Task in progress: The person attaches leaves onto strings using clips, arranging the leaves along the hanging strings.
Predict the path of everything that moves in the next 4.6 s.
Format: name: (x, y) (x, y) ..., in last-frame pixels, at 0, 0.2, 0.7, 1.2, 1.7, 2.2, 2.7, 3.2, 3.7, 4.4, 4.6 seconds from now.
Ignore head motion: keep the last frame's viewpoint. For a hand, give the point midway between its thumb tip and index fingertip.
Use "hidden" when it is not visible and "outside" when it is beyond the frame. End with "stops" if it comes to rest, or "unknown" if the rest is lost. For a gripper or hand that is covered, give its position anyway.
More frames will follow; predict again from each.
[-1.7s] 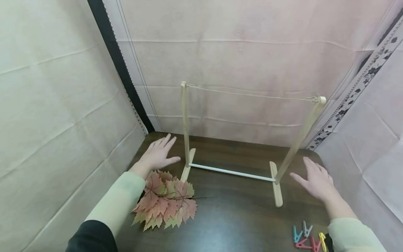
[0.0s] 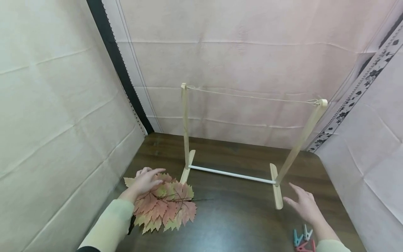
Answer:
red-green maple leaf: (156, 199) (156, 199) (156, 199) (156, 199) (157, 201) (157, 199) (157, 194) (158, 188) (164, 179) (169, 177) (169, 176)
left hand: (163, 175) (161, 178) (159, 186) (158, 192) (157, 195) (157, 195) (155, 183) (156, 169) (157, 161) (160, 159) (160, 159)
right hand: (285, 190) (284, 194) (284, 199) (285, 204) (285, 207) (285, 208) (288, 211) (294, 216) (297, 221) stops

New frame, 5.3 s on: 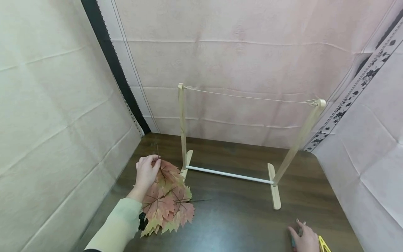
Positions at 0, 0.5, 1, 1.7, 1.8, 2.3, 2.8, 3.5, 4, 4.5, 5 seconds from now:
red-green maple leaf: (169, 177) (169, 177) (169, 174) (171, 172) (174, 170) (178, 165) (183, 162) (188, 161) (185, 158) (185, 155) (187, 152)
blue clothespin: (293, 241) (295, 234) (295, 234) (289, 229) (288, 226) (285, 207) (279, 188) (274, 168) (270, 159) (265, 151) (263, 143)
left hand: (159, 159) (159, 160) (160, 157) (163, 153) (165, 151) (169, 146) (174, 142) (178, 139) (179, 136) (179, 132) (181, 129)
right hand: (293, 225) (291, 228) (289, 226) (283, 223) (283, 220) (281, 203) (276, 185) (272, 165) (268, 157) (263, 148) (262, 141)

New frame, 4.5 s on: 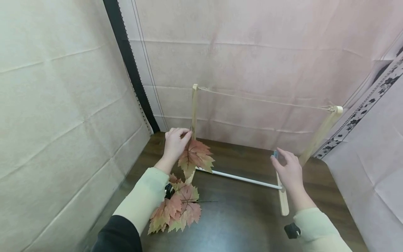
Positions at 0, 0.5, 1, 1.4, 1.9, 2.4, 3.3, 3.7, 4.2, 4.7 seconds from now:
red-green maple leaf: (195, 155) (197, 152) (201, 149) (203, 147) (207, 147) (209, 144) (215, 140) (215, 138) (216, 136) (217, 134)
blue clothespin: (276, 155) (275, 147) (267, 142) (264, 136) (258, 127) (250, 118) (242, 105) (237, 97) (231, 87) (223, 81)
left hand: (190, 132) (192, 129) (196, 125) (198, 122) (201, 121) (205, 118) (212, 112) (210, 109) (211, 106) (212, 103)
right hand: (273, 152) (273, 145) (267, 136) (264, 129) (257, 120) (249, 111) (242, 97) (239, 89) (234, 79) (226, 74)

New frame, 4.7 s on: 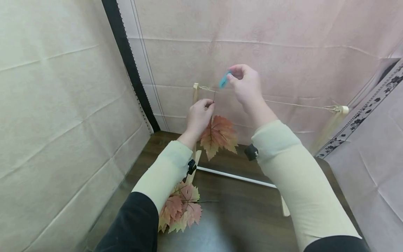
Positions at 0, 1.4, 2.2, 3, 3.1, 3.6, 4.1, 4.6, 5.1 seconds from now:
blue clothespin: (225, 80) (215, 89) (216, 95) stops
left hand: (213, 103) (211, 102) (212, 107) (212, 111) (212, 112) (209, 118) (206, 124) (204, 130) (203, 135)
right hand: (227, 72) (215, 80) (217, 82) (226, 85) (227, 87) (231, 97) (236, 113) (240, 125) (243, 134)

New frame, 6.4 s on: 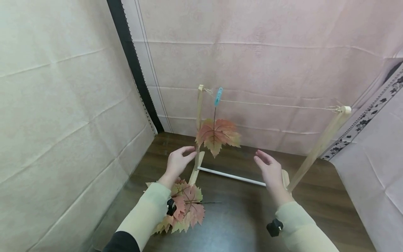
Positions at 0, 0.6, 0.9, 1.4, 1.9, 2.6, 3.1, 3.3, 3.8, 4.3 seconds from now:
left hand: (194, 150) (189, 155) (186, 160) (184, 167) (183, 175) (181, 184) (182, 189) (182, 189) (183, 190) (184, 193)
right hand: (255, 153) (264, 161) (267, 167) (270, 176) (273, 183) (278, 190) (284, 196) (287, 198) (296, 208) (303, 220)

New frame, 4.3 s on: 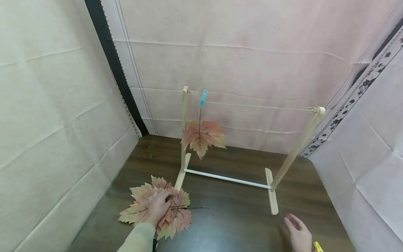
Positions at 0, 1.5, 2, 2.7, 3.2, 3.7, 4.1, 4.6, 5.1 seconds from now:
red-green maple leaf: (161, 209) (164, 206) (165, 205) (165, 203) (165, 202) (168, 198) (170, 191) (176, 185) (185, 176)
gray clothespin: hidden (299, 232) (298, 231) (293, 225) (289, 223) (287, 210) (284, 194) (278, 183) (273, 174)
left hand: (171, 196) (171, 187) (171, 185) (167, 182) (166, 179) (166, 171) (167, 164) (173, 160) (180, 154)
right hand: (285, 215) (299, 231) (298, 228) (288, 222) (283, 219) (284, 206) (281, 190) (275, 181) (270, 170)

